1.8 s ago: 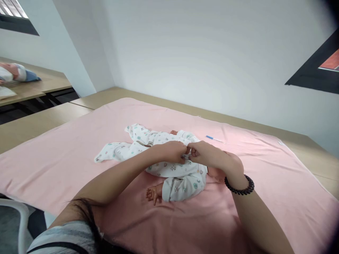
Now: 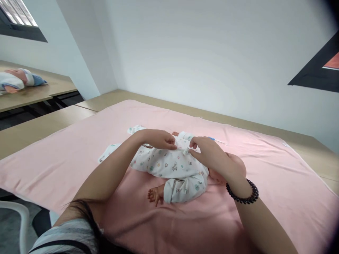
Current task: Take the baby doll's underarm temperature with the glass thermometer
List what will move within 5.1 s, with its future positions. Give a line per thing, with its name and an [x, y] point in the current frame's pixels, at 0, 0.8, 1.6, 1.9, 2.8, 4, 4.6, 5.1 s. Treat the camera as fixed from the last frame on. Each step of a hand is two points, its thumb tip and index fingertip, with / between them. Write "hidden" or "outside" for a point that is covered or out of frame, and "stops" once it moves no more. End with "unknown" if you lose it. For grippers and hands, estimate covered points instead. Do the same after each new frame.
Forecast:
left hand: [176, 149]/[168, 150] [165, 150]/[169, 155] [165, 154]/[167, 154] [165, 155]/[167, 154] [168, 157]/[168, 154] [164, 154]/[162, 152] [159, 146]/[155, 146] [153, 133]/[158, 133]
right hand: [192, 149]/[192, 151] [178, 156]/[176, 157] [175, 155]/[176, 157] [174, 155]/[175, 156] [174, 155]/[174, 157] [173, 154]/[174, 153] [209, 148]/[207, 147] [202, 148]/[204, 146]

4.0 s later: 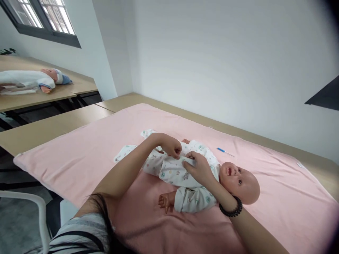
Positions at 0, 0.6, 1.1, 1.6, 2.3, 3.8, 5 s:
glass thermometer with blue end: [225, 152] [225, 152] hidden hidden [225, 151] [312, 115] outside
left hand: [176, 160]/[174, 158] [171, 152]/[167, 151] [167, 139]/[171, 139] [182, 145]/[183, 142] [185, 144]/[186, 139] [186, 139]/[185, 144] [185, 140]/[185, 143]
right hand: [185, 161]/[186, 160] [221, 159]/[218, 157] [213, 158]/[215, 156] [209, 146]/[210, 143] [228, 152]/[230, 150] [315, 137]/[305, 134] [307, 144]/[283, 148]

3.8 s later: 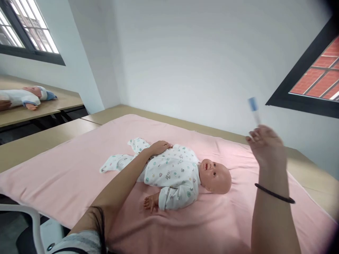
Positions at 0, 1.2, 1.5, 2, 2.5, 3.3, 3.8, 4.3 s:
glass thermometer with blue end: [257, 115] [302, 139] [271, 142] [194, 140] [215, 129] [192, 131] stops
left hand: [171, 144]/[171, 148] [171, 145]/[171, 148] [171, 145]/[171, 148] [171, 145]/[172, 149] [171, 146]/[172, 148] [177, 131]/[177, 127] [174, 127]/[174, 131] [176, 129]/[175, 129]
right hand: [260, 131]/[255, 130] [241, 137]/[234, 142] [227, 135]/[223, 142] [214, 136]/[216, 142] [212, 135]/[214, 142] [208, 134]/[208, 132] [209, 134]/[207, 135] [208, 134]/[207, 134]

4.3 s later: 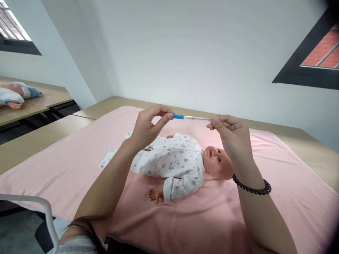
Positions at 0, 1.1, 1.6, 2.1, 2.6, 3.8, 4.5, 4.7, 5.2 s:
glass thermometer with blue end: [191, 118] [209, 134] [201, 143] stops
white patterned baby shirt: [176, 160] [176, 160] [176, 160] [183, 166] [182, 165] [179, 166] [178, 164] stops
left hand: [174, 116]/[174, 117] [188, 142]/[189, 141] [195, 152]/[197, 151] [195, 150]/[198, 151] [194, 152]/[194, 152] [195, 154]/[193, 152] [189, 154]/[188, 151] [183, 153]/[182, 152] [181, 149]/[180, 150]
right hand: [212, 119]/[210, 120] [219, 136]/[221, 135] [217, 146]/[217, 143] [201, 151]/[201, 152] [200, 151]/[202, 154] [199, 151]/[200, 155] [202, 153]/[202, 154] stops

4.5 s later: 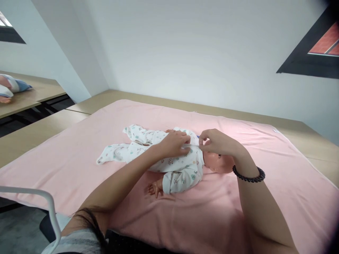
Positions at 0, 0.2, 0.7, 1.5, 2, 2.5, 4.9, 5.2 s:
left hand: [188, 148]/[187, 146] [182, 147]/[181, 146] [180, 143]/[179, 145] [168, 146]/[168, 145] [164, 144]/[164, 144] [164, 144]/[163, 147] [159, 140]/[164, 133] [155, 143]/[155, 129]
right hand: [202, 147]/[202, 148] [203, 148]/[202, 149] [203, 148]/[202, 150] [206, 149]/[209, 151] [206, 149]/[208, 151] [206, 150]/[210, 151] [197, 141]/[194, 134] [214, 130]/[213, 122]

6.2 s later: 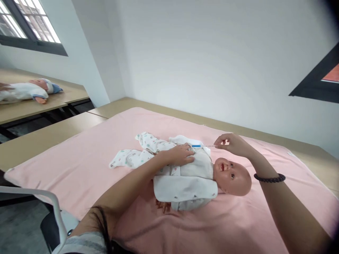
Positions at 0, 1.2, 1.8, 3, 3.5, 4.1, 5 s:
left hand: [195, 159]/[194, 157] [195, 159]/[193, 156] [173, 137]/[173, 135] [172, 151]/[179, 154] [167, 194]/[169, 187] [164, 162]/[168, 167] [180, 143]/[181, 144]
right hand: [216, 145]/[217, 147] [194, 139]/[199, 141] [194, 144]/[197, 143] [197, 170]/[184, 166] [199, 206]/[195, 193] [209, 174]/[209, 177] [223, 143]/[206, 141]

